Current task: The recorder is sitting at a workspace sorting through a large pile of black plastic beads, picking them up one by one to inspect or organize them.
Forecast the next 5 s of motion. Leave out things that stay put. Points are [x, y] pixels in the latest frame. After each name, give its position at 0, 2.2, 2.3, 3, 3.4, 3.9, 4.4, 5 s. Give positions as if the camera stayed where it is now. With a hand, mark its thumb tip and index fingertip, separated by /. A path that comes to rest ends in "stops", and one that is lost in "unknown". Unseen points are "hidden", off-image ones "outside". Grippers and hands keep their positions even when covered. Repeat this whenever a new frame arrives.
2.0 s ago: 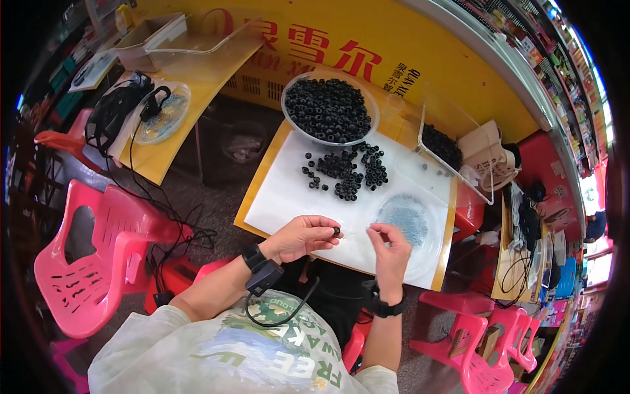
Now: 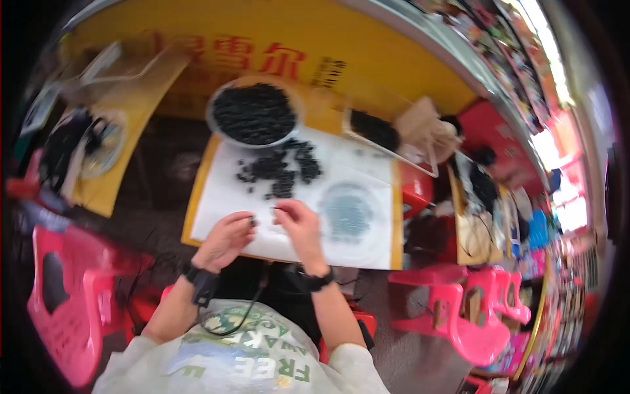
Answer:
black plastic bead: [253, 223] [272, 245] [272, 245] [273, 246] hidden hidden hidden hidden
black plastic bead: [250, 190] [250, 190] [250, 190] [250, 190] [250, 190] [252, 190] [249, 221] [247, 212]
left hand: [245, 221]/[250, 215] [266, 241]/[276, 229] [266, 242]/[277, 228] [265, 241]/[278, 231] [248, 220]/[262, 218] [230, 216]/[237, 211] [249, 223]/[248, 216] [242, 215]/[242, 210]
right hand: [276, 212]/[277, 207] [273, 251]/[275, 237] [272, 253]/[274, 238] [272, 252]/[271, 239] [355, 150]/[354, 139] [257, 196]/[255, 190] [320, 223]/[320, 212] [369, 198]/[371, 196]

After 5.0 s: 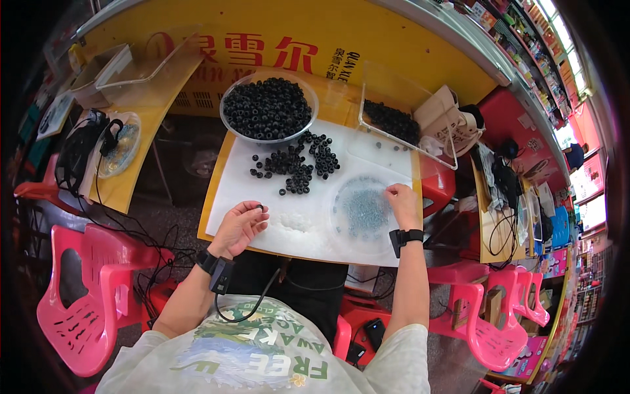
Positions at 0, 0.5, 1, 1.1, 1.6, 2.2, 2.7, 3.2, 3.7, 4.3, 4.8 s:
black plastic bead: [261, 208] [261, 209] [266, 212] [271, 214] [290, 224] [267, 218] [250, 212] [253, 207] [265, 215] [268, 221] [267, 221]
left hand: [257, 211]/[257, 206] [258, 212]/[258, 207] [259, 213]/[262, 207] [263, 214]/[267, 209] [285, 223]/[292, 217] [271, 221]/[277, 216] [249, 212]/[255, 207] [253, 209]/[262, 203] [263, 215]/[270, 208] [266, 221]/[272, 215] [264, 222]/[271, 215]
right hand: [388, 192]/[390, 191] [388, 202]/[390, 197] [380, 202]/[382, 199] [380, 202]/[382, 199] [302, 222]/[303, 215] [277, 230]/[277, 221] [275, 177]/[275, 177] [269, 204]/[269, 197] [275, 215]/[274, 209] [278, 223]/[279, 216] [280, 223]/[280, 217]

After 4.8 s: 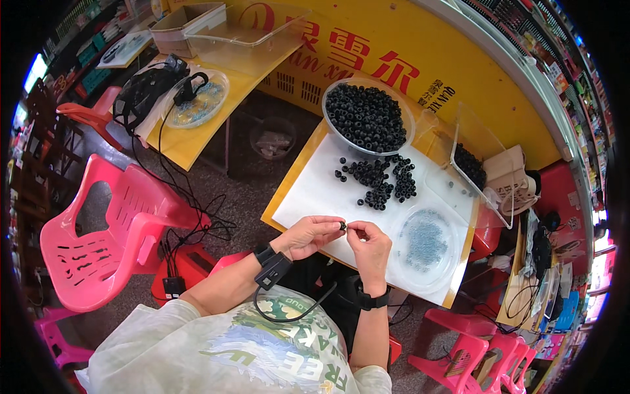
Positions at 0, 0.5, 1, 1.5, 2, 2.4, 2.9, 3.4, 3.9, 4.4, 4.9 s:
black plastic bead: [343, 227] [343, 228] [349, 230] [354, 203] [339, 205] [301, 162] [319, 159] [331, 178] [351, 224] [353, 228] [351, 232]
black plastic bead: hidden hidden hidden [384, 232] [382, 234] [369, 232] [365, 231] [373, 231] [363, 230] [356, 234] [351, 237]
black plastic bead: hidden hidden hidden hidden [312, 180] [312, 180] [328, 171] hidden hidden hidden hidden
left hand: [335, 225]/[342, 220] [337, 228]/[343, 222] [342, 227]/[348, 223] [348, 202]/[351, 200] [331, 203]/[337, 199] [293, 163]/[298, 158] [313, 158]/[317, 158] [326, 180]/[330, 176] [344, 220]/[349, 218] [348, 225]/[353, 221] [346, 229]/[352, 226]
right hand: [351, 231]/[353, 225] [349, 233]/[351, 227] [355, 233]/[357, 229] [385, 235]/[385, 224] [384, 236]/[383, 227] [372, 237]/[371, 228] [369, 236]/[368, 227] [373, 237]/[375, 227] [364, 236]/[367, 228] [357, 238]/[360, 231] [351, 243]/[357, 237]

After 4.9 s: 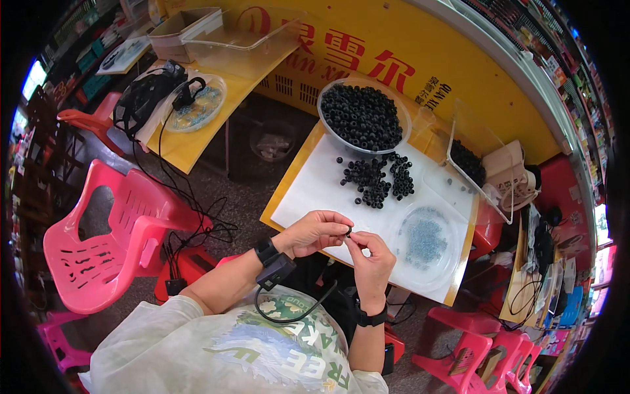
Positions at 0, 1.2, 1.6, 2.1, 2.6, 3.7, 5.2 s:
black plastic bead: [348, 230] [339, 248] [339, 252] [345, 237] [342, 236] [342, 250] hidden
black plastic bead: [357, 201] [357, 201] [357, 201] [357, 201] [357, 201] [357, 201] [345, 225]
left hand: [344, 228]/[350, 225] [338, 245]/[347, 241] [336, 248]/[346, 248] [340, 233]/[342, 230] [338, 235]/[340, 231] [337, 245]/[343, 242] [338, 222]/[342, 218]
right hand: [349, 242]/[355, 235] [336, 256]/[339, 241] [336, 259]/[338, 245] [345, 245]/[352, 240] [344, 246]/[348, 243] [340, 258]/[340, 244] [406, 240]/[408, 233]

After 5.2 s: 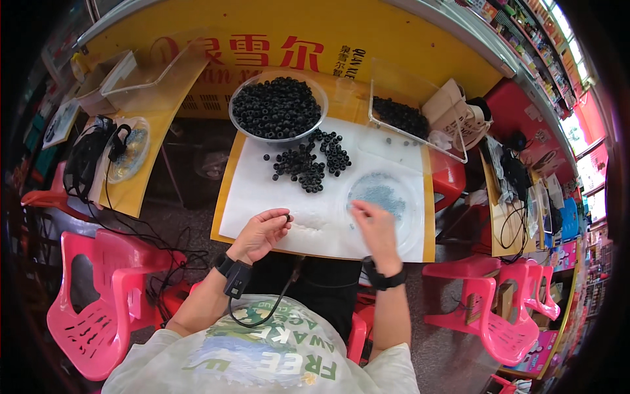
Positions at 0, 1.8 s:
right hand: [356, 213]/[357, 205] [396, 247]/[400, 245]

